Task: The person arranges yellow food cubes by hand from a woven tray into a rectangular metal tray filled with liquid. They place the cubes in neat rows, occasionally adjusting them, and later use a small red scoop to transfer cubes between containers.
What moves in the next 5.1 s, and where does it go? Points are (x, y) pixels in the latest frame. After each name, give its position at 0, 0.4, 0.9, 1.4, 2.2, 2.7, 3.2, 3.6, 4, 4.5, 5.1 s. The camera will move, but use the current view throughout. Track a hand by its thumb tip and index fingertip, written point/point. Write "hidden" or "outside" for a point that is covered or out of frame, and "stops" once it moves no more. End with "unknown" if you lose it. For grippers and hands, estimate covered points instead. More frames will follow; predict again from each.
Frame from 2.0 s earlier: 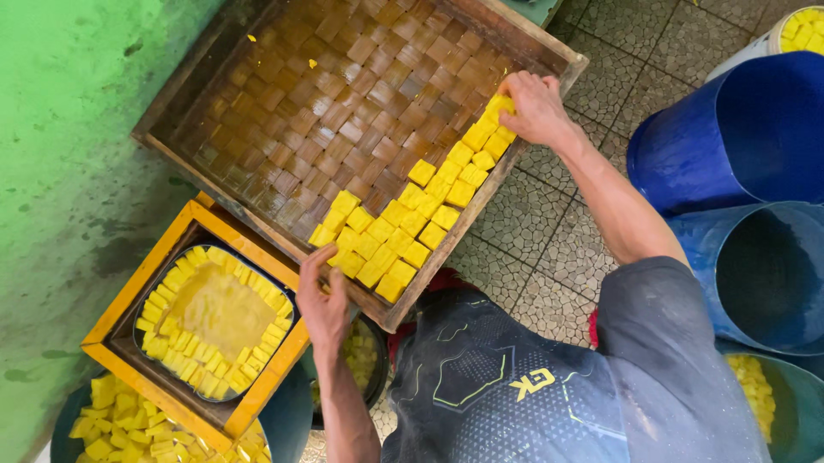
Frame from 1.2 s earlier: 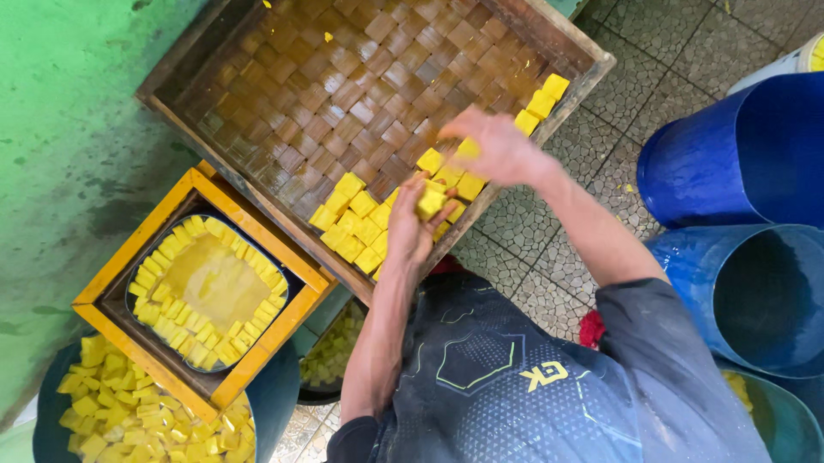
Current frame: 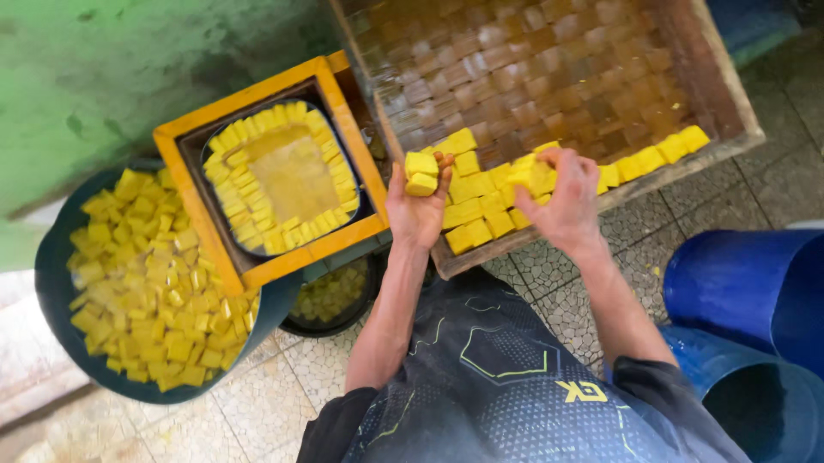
bunch of yellow tofu cubes: (422, 172) (359, 204) (272, 183) (268, 197) (268, 197) (268, 197) (268, 197) hidden hidden hidden hidden
small bunch of yellow tofu cubes: (530, 175) (365, 230) (278, 207) hidden hidden hidden hidden hidden hidden hidden hidden
row of yellow tofu cubes: (615, 172) (615, 172) (615, 172) (615, 172) (588, 188) (587, 187) (556, 175) (541, 166) (284, 139) (228, 159) hidden
left hand: (396, 166)/(423, 153) (311, 201)/(350, 174) (221, 289)/(243, 257) (249, 275)/(267, 256) (402, 203)/(404, 196) (401, 209)/(400, 201) (409, 213)/(409, 206) (333, 223)/(331, 217) (290, 223)/(275, 215) (276, 224)/(264, 219) (287, 226)/(273, 223)
right hand: (521, 190)/(544, 159) (351, 232)/(364, 177) (263, 204)/(260, 157) (388, 150)/(387, 126) (603, 192)/(598, 177) (590, 183)/(597, 170) (558, 171)/(570, 171) (529, 176)/(553, 159) (263, 158)/(262, 126) (214, 170)/(185, 139) (581, 91)/(580, 77)

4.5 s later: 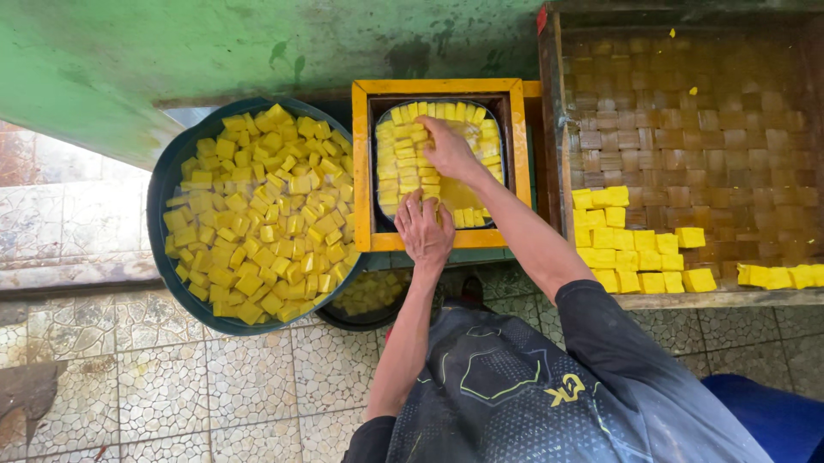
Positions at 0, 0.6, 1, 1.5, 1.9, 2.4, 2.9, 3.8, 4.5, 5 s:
stack of yellow tofu cubes: (809, 275) (809, 275) (798, 283) (782, 280) (762, 279) (638, 264) (595, 245) (513, 222) (446, 183) (450, 186)
left hand: (441, 207)/(433, 199) (439, 213)/(429, 205) (439, 212)/(434, 205) (564, 205)/(563, 194) (702, 261)/(702, 245) (641, 241)/(661, 252) (592, 228)/(609, 227) (474, 204)/(513, 192) (376, 246)/(382, 234) (490, 215)/(488, 205)
right hand: (417, 141)/(410, 106) (768, 200)/(767, 188) (822, 280)/outside (788, 283)/(806, 276) (759, 283)/(789, 277) (752, 283)/(767, 283) (693, 287)/(710, 276) (522, 253)/(545, 201) (441, 204)/(436, 159) (675, 225)/(689, 226)

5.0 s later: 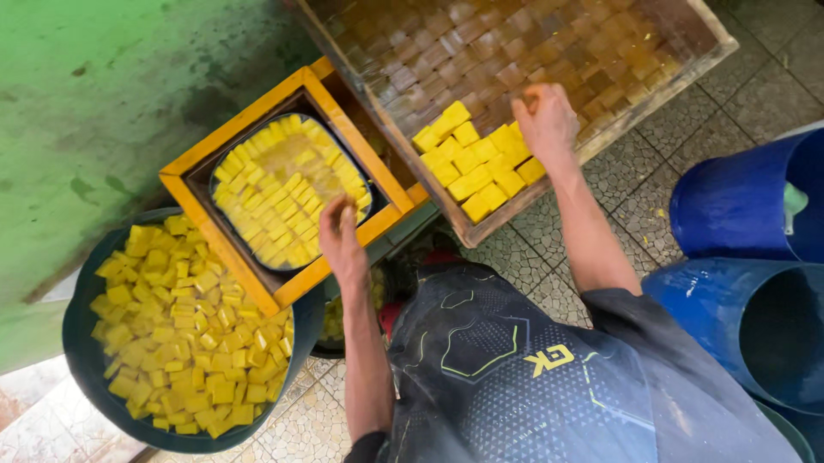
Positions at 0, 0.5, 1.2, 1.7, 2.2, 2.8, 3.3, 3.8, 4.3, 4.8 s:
handful of yellow tofu cubes: (510, 141) (513, 136) (467, 133) (335, 120) (270, 160) hidden hidden hidden hidden hidden
yellow tofu cube: (427, 139) (442, 126) (407, 173) (335, 272) (295, 327) (248, 144) hidden hidden hidden hidden
stacked bunch of yellow tofu cubes: hidden hidden hidden hidden (507, 152) (507, 152) (534, 142) (527, 144) (510, 156) (419, 172)
left hand: (348, 207)/(343, 197) (447, 130)/(437, 110) (409, 177)/(392, 163) (341, 275)/(325, 270) (299, 329)/(284, 327) (262, 149)/(257, 139) (299, 150)/(292, 132) (463, 104)/(450, 83) (438, 145)/(434, 130) (380, 177)/(403, 155)
right hand: (515, 101)/(528, 93) (516, 134)/(527, 118) (466, 140)/(478, 122) (342, 110)/(324, 111) (285, 167)/(250, 153) (521, 141)/(519, 129) (540, 147)/(549, 135) (513, 164)/(523, 146) (491, 184)/(503, 154) (550, 115)/(561, 105)

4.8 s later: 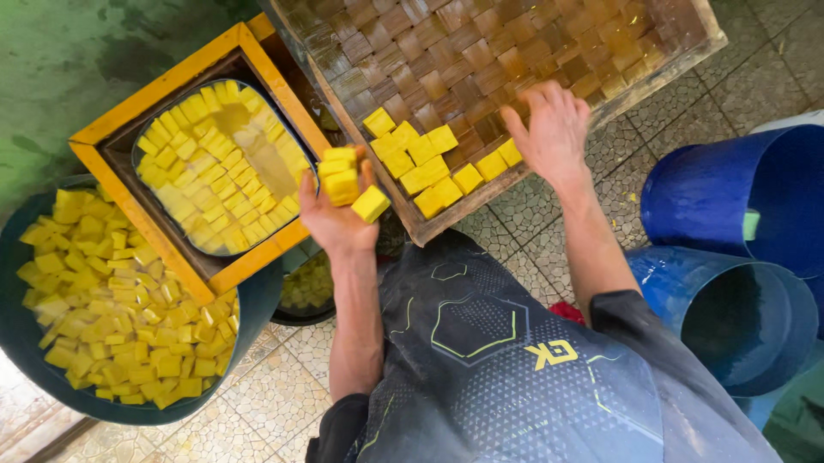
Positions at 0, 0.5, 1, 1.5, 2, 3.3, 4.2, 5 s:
stacked bunch of yellow tofu cubes: (341, 176) (382, 126) (367, 149) (382, 150) (367, 157) (295, 207) (246, 164) (269, 168)
left hand: (308, 171)/(336, 147) (352, 118)/(374, 101) (347, 138)/(364, 123) (370, 144)/(378, 128) (354, 150)/(364, 133) (251, 197)/(285, 156) (209, 284)/(206, 263) (471, 150)/(475, 116)
right hand: (502, 112)/(516, 101) (511, 147)/(527, 130) (504, 125)/(516, 110) (454, 123)/(449, 109) (445, 135)/(457, 115) (287, 216)/(286, 147) (257, 173)/(220, 122) (479, 164)/(493, 154)

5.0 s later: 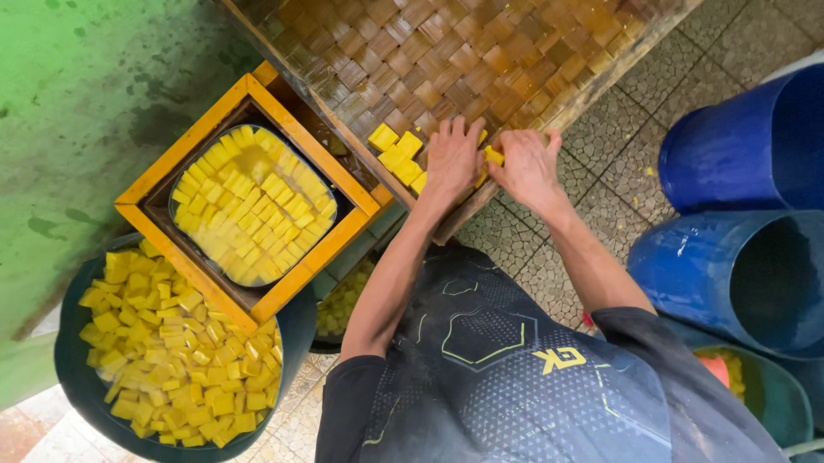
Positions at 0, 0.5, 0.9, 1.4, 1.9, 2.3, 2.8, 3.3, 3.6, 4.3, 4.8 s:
small stack of yellow tofu cubes: (488, 157) (439, 162) (366, 191) (243, 159) hidden hidden hidden hidden hidden hidden hidden
yellow tofu cube: (384, 136) (384, 136) (384, 136) (384, 136) (384, 136) (383, 127) (229, 155) (229, 153) hidden hidden hidden
cluster of yellow tofu cubes: hidden hidden hidden hidden hidden (274, 234) (274, 234) (274, 234) (274, 234) (438, 153) (451, 148)
left hand: (478, 150)/(476, 117) (416, 161)/(410, 139) (349, 183)/(354, 163) (273, 302)/(279, 278) (258, 353)/(257, 338) (249, 266)/(244, 258) (276, 298)/(274, 290) (265, 303)/(265, 295) (283, 291)/(281, 286) (402, 160)/(394, 147) (428, 180)/(413, 139)
right hand: (489, 162)/(500, 151) (466, 185)/(470, 160) (371, 216)/(363, 163) (257, 177)/(219, 137) (275, 151)/(263, 126) (385, 133)/(371, 112) (224, 157)/(211, 148) (241, 168)/(221, 157) (317, 122)/(308, 112) (437, 158)/(432, 143) (460, 187)/(438, 139)

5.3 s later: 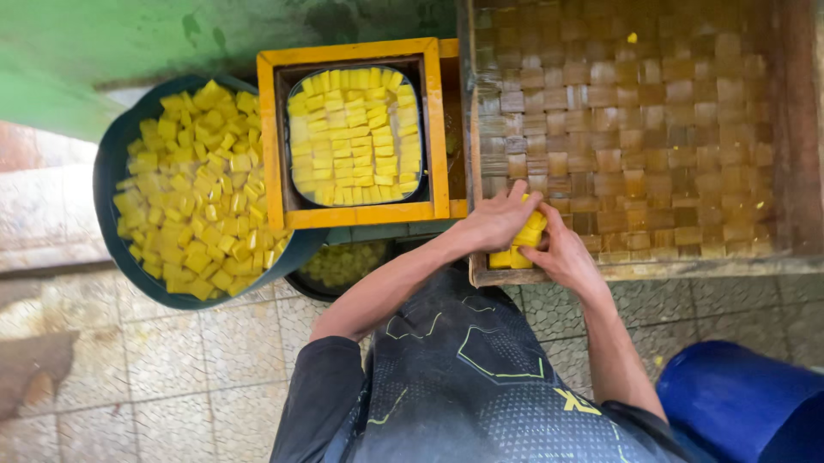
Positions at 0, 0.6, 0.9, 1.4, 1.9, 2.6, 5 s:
woven tray with wooden frame: (637, 129) (637, 129) (637, 129) (637, 129) (637, 129) (637, 129) outside
cluster of yellow tofu cubes: (528, 229) (479, 195) (359, 149) (347, 150) (347, 150) (347, 150) hidden
yellow tofu cube: (500, 258) (500, 258) (498, 258) (495, 257) (509, 246) (416, 102) hidden
left hand: (507, 242)/(536, 198) (469, 201)/(472, 150) (362, 170)/(327, 110) (343, 215)/(321, 196) (329, 242)/(313, 229) (295, 272)/(283, 260) outside
right hand: (524, 251)/(541, 204) (495, 214)/(510, 161) (382, 164)/(384, 110) (492, 256)/(499, 233) (508, 258)/(509, 240) (433, 109)/(443, 78) unknown

